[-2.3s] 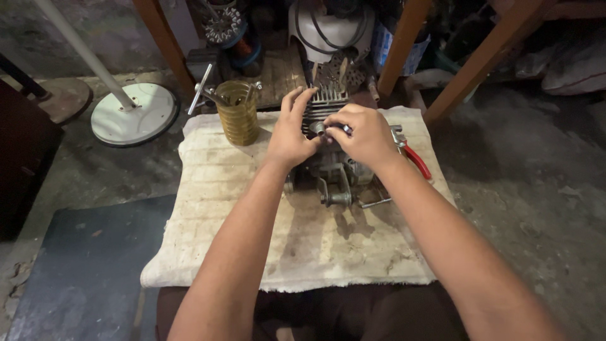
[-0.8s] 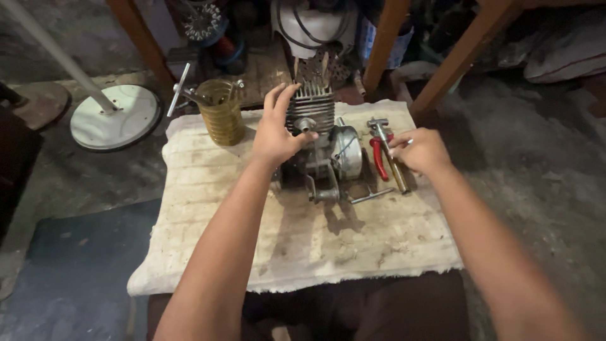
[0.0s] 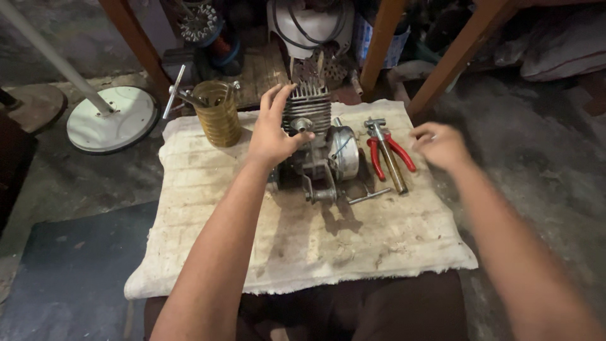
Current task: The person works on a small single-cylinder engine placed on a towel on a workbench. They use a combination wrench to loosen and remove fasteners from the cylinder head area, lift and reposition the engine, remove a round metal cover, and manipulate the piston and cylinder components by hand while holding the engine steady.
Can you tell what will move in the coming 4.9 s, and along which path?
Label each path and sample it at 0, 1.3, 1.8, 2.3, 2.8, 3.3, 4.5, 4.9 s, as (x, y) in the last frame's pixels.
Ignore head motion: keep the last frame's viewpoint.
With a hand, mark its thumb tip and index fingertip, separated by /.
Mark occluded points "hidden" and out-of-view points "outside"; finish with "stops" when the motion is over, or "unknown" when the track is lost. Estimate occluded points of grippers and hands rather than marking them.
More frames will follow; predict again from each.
small single-cylinder engine: (315, 152) (310, 158) (306, 161) (313, 149) (311, 138) (311, 131) (310, 133) (301, 142)
silver combination wrench: (421, 139) (397, 159) stops
oval metal flange cover: (301, 125) (302, 123) (299, 127) (357, 77) (343, 99) (347, 102) (349, 129) (298, 123)
left hand: (312, 139)/(292, 85) (305, 133)/(294, 83) (305, 133)/(296, 82) (315, 143)/(294, 83) (307, 139)/(280, 95) (283, 135)/(282, 114) (297, 124)/(288, 129) (304, 126)/(300, 117)
right hand: (411, 143)/(410, 135) (301, 132)/(303, 117) (305, 131)/(297, 120) (369, 76)/(361, 77) (354, 87)/(338, 93) (357, 90)/(347, 92) (387, 115)/(353, 125) (400, 91)/(373, 116)

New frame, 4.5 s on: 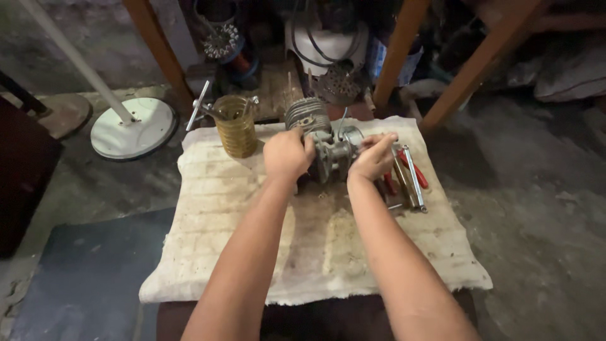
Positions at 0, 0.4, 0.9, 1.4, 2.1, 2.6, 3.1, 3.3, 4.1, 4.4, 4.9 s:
small single-cylinder engine: (325, 147) (317, 156) stops
oval metal flange cover: (361, 144) (311, 136) (320, 114) (309, 129) (307, 128) (307, 127) (307, 126) (309, 127) (306, 124) (305, 121) (311, 124)
left hand: (310, 138)/(300, 142) (316, 140)/(313, 131) (325, 125)/(323, 104) (316, 135)/(307, 126) (313, 138)/(309, 124) (315, 136)/(314, 123) (314, 137)/(313, 123) (315, 137)/(313, 123) (311, 133)/(311, 125) (311, 130)/(311, 126) (317, 135)/(312, 122)
right hand: (399, 132)/(365, 140) (413, 108)/(385, 132) (335, 87)/(326, 103) (313, 136)/(311, 125) (320, 128)/(322, 126) (317, 133)/(315, 118) (319, 130)/(317, 119) (320, 130)/(315, 119) (306, 145)/(307, 116) (378, 123)/(374, 115) (377, 176)/(381, 171)

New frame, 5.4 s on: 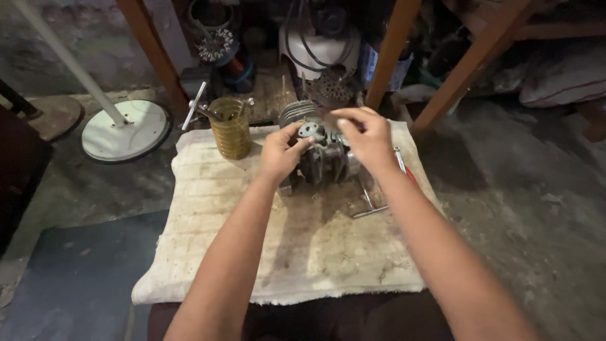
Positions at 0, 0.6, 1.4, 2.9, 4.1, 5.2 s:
piece of brown sandpaper: (330, 118) (301, 127) (308, 118) (302, 119) (309, 118) (307, 117)
left hand: (313, 140)/(307, 125) (307, 138)/(307, 129) (307, 141)/(305, 128) (292, 121)/(302, 119) (305, 127)/(311, 121) (290, 119)/(300, 126)
right hand: (343, 123)/(336, 114) (299, 126)/(305, 121) (306, 117)/(319, 119) (300, 118)/(313, 119) (305, 115)/(321, 119) (302, 117)/(319, 121)

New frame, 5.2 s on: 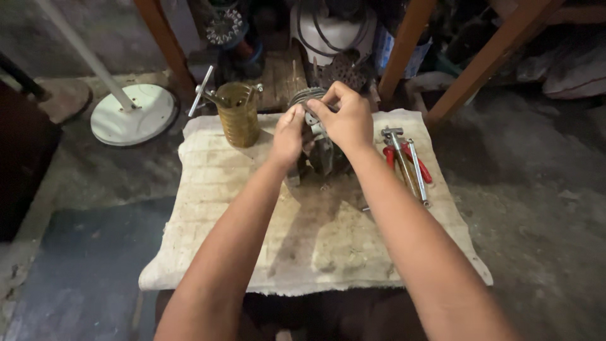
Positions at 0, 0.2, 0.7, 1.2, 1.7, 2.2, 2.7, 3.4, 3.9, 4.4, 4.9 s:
oval metal flange cover: (311, 117) (306, 117) (303, 117) (302, 117) (312, 117) (305, 114) (302, 109) (299, 108) (307, 111) (311, 112) (312, 114)
piece of brown sandpaper: (317, 105) (312, 110) (309, 113) (307, 112) (319, 102) (328, 92) (320, 97) (302, 96) (313, 100) (316, 98) (314, 94)
left hand: (299, 106)/(310, 114) (297, 104)/(309, 110) (296, 101)/(307, 108) (294, 106)/(307, 112) (303, 106)/(309, 116) (293, 103)/(305, 107) (290, 102)/(305, 105) (289, 101)/(303, 99) (299, 102)/(309, 108) (306, 104)/(314, 112) (313, 107)/(322, 115)
right hand: (312, 105)/(329, 109) (306, 109)/(321, 111) (303, 112)/(319, 115) (303, 111)/(317, 114) (313, 101)/(330, 104) (330, 92)/(337, 98) (323, 98)/(323, 98) (306, 100)/(311, 95) (310, 101)/(318, 100) (310, 99)/(328, 106) (310, 95)/(330, 103)

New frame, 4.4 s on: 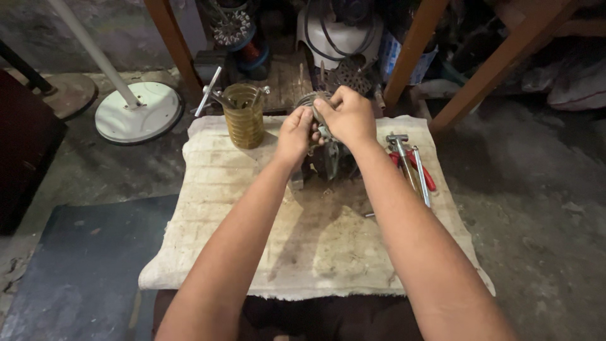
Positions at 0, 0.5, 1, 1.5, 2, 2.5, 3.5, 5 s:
oval metal flange cover: (315, 116) (317, 117) (316, 112) (314, 115) (320, 116) (312, 115) (310, 103) (310, 109)
left hand: (311, 107)/(319, 115) (318, 111)/(326, 119) (312, 104)/(319, 112) (306, 103)/(315, 111) (315, 106)/(322, 106) (306, 96)/(320, 99) (297, 97)/(311, 115) (312, 110)/(314, 97)
right hand: (316, 102)/(333, 109) (315, 99)/(336, 107) (317, 101)/(334, 107) (318, 103)/(333, 111) (322, 101)/(338, 113) (312, 105)/(332, 111) (326, 97)/(324, 99) (313, 106)/(323, 104)

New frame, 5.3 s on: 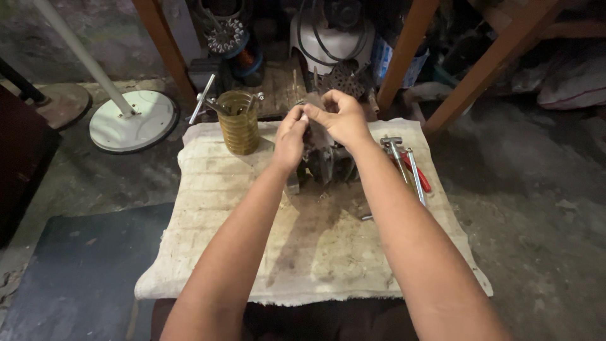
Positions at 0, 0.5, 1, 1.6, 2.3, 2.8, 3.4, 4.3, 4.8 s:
piece of brown sandpaper: (315, 112) (318, 104) (326, 100) (324, 103) (324, 101) (340, 99) (314, 106) (325, 103) (320, 106)
left hand: (307, 117)/(315, 113) (308, 116)/(316, 112) (313, 120)/(320, 123) (312, 118)/(317, 117) (315, 124)/(320, 123) (312, 119)/(321, 113) (302, 113)/(310, 103) (320, 123)/(321, 114) (314, 118)/(316, 109)
right hand: (305, 107)/(318, 107) (312, 104)/(325, 114) (319, 96)/(332, 105) (318, 101)/(333, 109) (317, 99)/(333, 107) (335, 89)/(335, 103) (308, 108)/(319, 112) (315, 99)/(325, 114) (309, 103)/(320, 113)

